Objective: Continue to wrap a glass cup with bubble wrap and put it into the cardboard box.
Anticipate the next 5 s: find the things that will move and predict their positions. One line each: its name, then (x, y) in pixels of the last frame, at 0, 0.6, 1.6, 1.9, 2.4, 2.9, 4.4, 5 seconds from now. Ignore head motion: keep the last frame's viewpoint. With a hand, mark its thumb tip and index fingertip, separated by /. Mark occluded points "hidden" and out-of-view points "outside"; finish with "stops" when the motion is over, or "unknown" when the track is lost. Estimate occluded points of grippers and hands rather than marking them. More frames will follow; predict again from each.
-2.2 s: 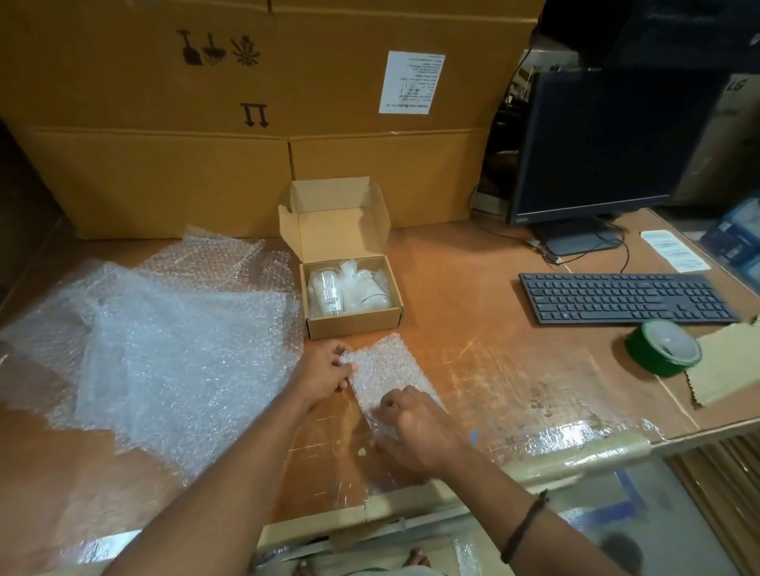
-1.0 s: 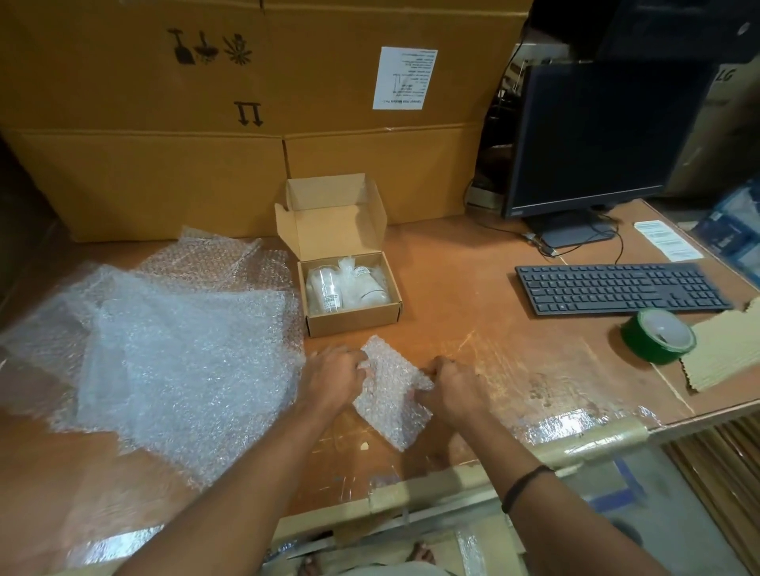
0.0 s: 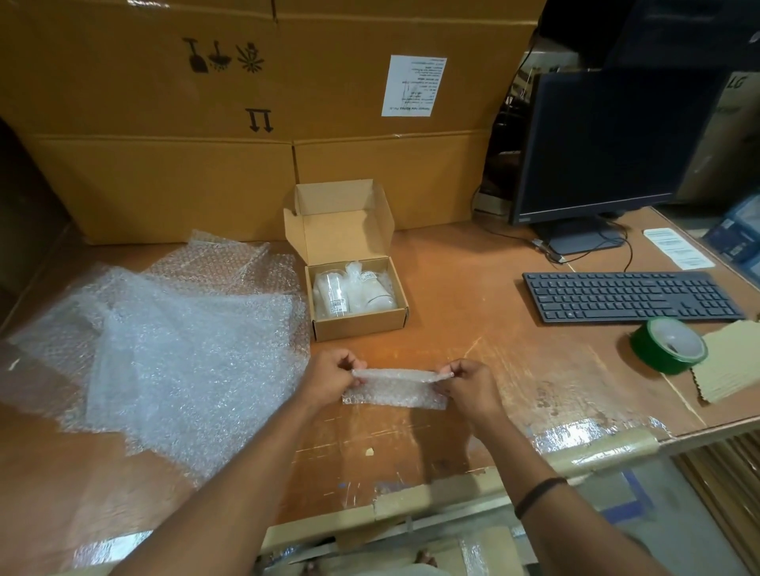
clear bubble wrap sheet: (398, 387) (399, 390) (390, 385) (370, 341) (335, 291) (328, 291) (321, 294) (320, 297)
left hand: (356, 383)/(360, 376) (368, 391)/(366, 382) (350, 386)/(355, 384) (342, 364)/(337, 352) (316, 316)/(316, 291) (334, 300)/(325, 307) (345, 303)/(325, 319) (348, 317)/(328, 316)
right hand: (438, 390)/(440, 382) (446, 379)/(430, 375) (412, 371)/(423, 371) (398, 308)/(402, 300) (347, 243)/(332, 253) (330, 268)/(309, 270) (326, 262)/(308, 277) (335, 273)/(306, 286)

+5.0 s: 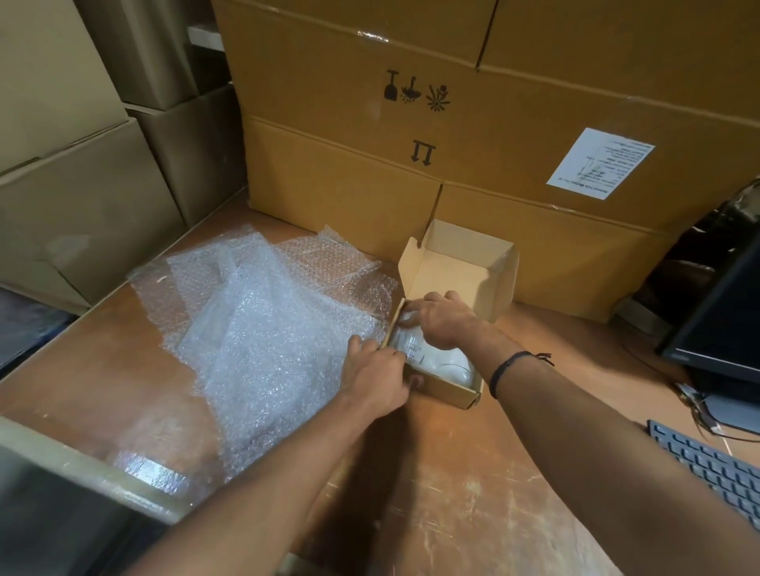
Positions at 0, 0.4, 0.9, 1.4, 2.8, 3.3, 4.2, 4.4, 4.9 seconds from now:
clear bubble wrap sheet: hidden (291, 364) (280, 361) (276, 386) (414, 447) (417, 449) (471, 496) (459, 491) (507, 518)
left hand: (419, 373)/(401, 360) (325, 393)/(311, 369) (271, 366)/(283, 357) (301, 386)/(299, 387) (303, 395)/(317, 359) (348, 366)/(322, 367) (422, 506)/(440, 475) (405, 430)/(412, 435) (459, 496)/(476, 448)
right hand: (427, 320)/(395, 320) (430, 361)/(418, 353) (365, 430)/(383, 406) (327, 432)/(369, 380) (509, 443)/(495, 436) (495, 432)/(504, 411) (473, 439)/(484, 433) (489, 452)/(503, 436) (561, 481)/(574, 473)

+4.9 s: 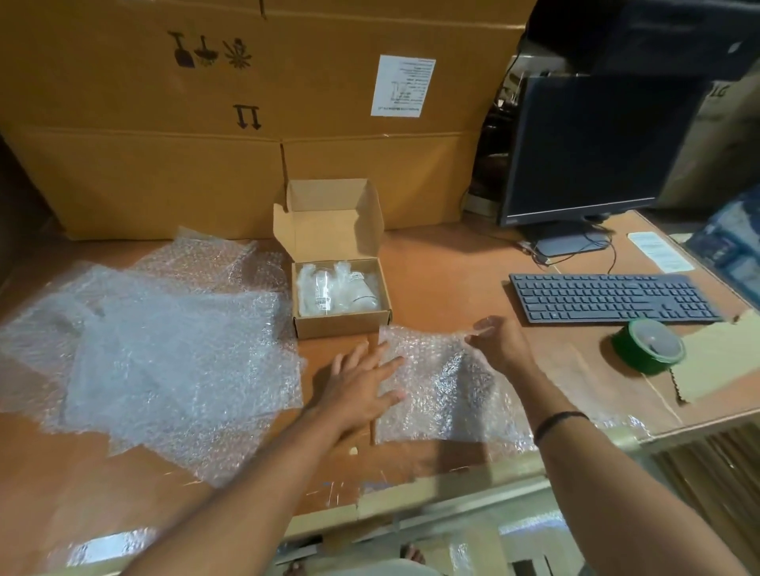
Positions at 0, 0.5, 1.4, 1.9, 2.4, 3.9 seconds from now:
clear bubble wrap sheet: (445, 387) (439, 382) (427, 380) (400, 373) (396, 374) (420, 385)
left hand: (406, 391)/(403, 351) (401, 399)/(392, 358) (395, 401)/(372, 390) (347, 344)/(352, 329) (345, 370)/(344, 364) (403, 396)/(398, 377)
right hand: (470, 342)/(476, 332) (475, 325)/(489, 311) (427, 361)/(443, 324) (413, 335)/(417, 317) (420, 343)/(419, 343) (416, 360)/(417, 327)

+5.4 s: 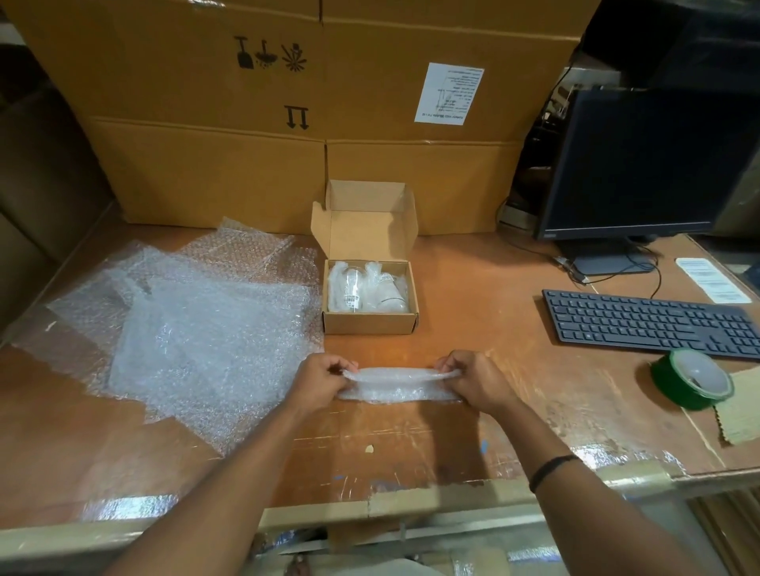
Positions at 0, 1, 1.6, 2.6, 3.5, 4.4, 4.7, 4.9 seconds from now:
clear bubble wrap sheet: (400, 385) (407, 358) (411, 279) (404, 289) (400, 285) (398, 277) (400, 280) (399, 283)
left hand: (346, 387)/(355, 376) (374, 368)/(369, 360) (404, 308)/(408, 303) (420, 318)/(397, 305) (432, 321)/(416, 308) (408, 314)/(390, 301) (410, 313)/(379, 323) (400, 307)/(378, 310)
right hand: (455, 384)/(448, 381) (447, 353)/(450, 348) (422, 251)/(412, 251) (403, 270)/(396, 273) (402, 283)/(395, 284) (421, 312)/(405, 320) (421, 286)/(402, 290) (412, 290)/(406, 293)

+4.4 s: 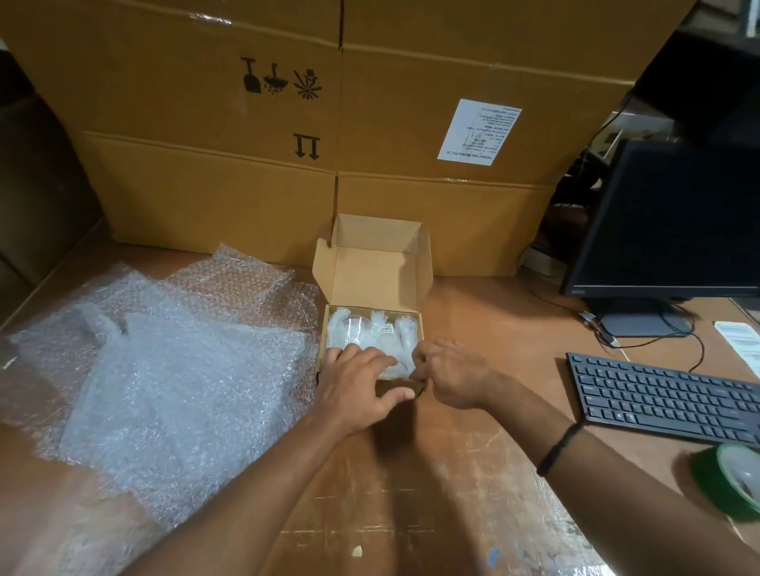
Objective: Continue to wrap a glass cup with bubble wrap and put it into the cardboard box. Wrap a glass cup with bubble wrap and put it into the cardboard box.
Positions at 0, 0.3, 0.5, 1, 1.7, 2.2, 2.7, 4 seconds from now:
clear bubble wrap sheet: (406, 341) (408, 344) (406, 344) (410, 365) (404, 343) stops
left hand: (415, 389)/(395, 363) (417, 385)/(381, 388) (406, 378)/(380, 371) (395, 386)/(369, 377) (388, 383)/(375, 375) (299, 398)/(302, 389) (197, 432)/(192, 410) (152, 399)/(130, 368)
right hand: (429, 379)/(410, 385) (432, 348)/(409, 348) (421, 349)/(413, 348) (391, 330)/(371, 323) (422, 342)/(412, 341) (397, 374)/(383, 367) (302, 457)/(321, 413) (305, 456)/(323, 413)

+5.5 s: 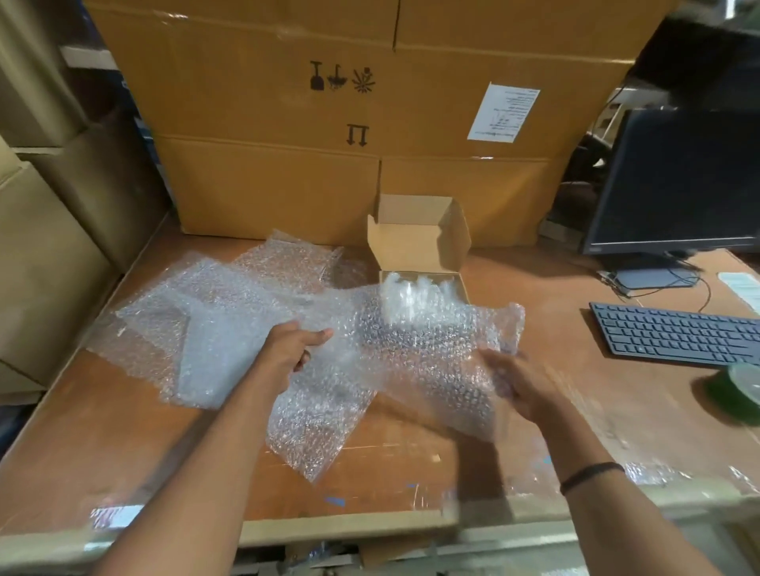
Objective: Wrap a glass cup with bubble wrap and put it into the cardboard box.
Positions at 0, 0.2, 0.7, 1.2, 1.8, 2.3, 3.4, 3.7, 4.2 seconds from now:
clear bubble wrap sheet: (410, 354) (451, 371) (474, 388) (492, 402) (504, 393) (529, 397) (543, 393) (544, 393) (492, 393)
left hand: (331, 332)/(304, 324) (373, 349)/(359, 346) (406, 380)/(403, 380) (415, 355)/(402, 370) (445, 329)/(439, 334) (509, 324)/(503, 335) (491, 387)/(504, 368) (489, 392)/(493, 375) (466, 373)/(457, 383)
right hand: (479, 355)/(476, 363) (518, 362)/(528, 373) (562, 367)/(571, 375) (472, 410)/(483, 368) (489, 394)/(480, 379) (539, 402)/(537, 381) (533, 399)/(544, 369) (530, 412)/(532, 377) (529, 410)/(525, 403)

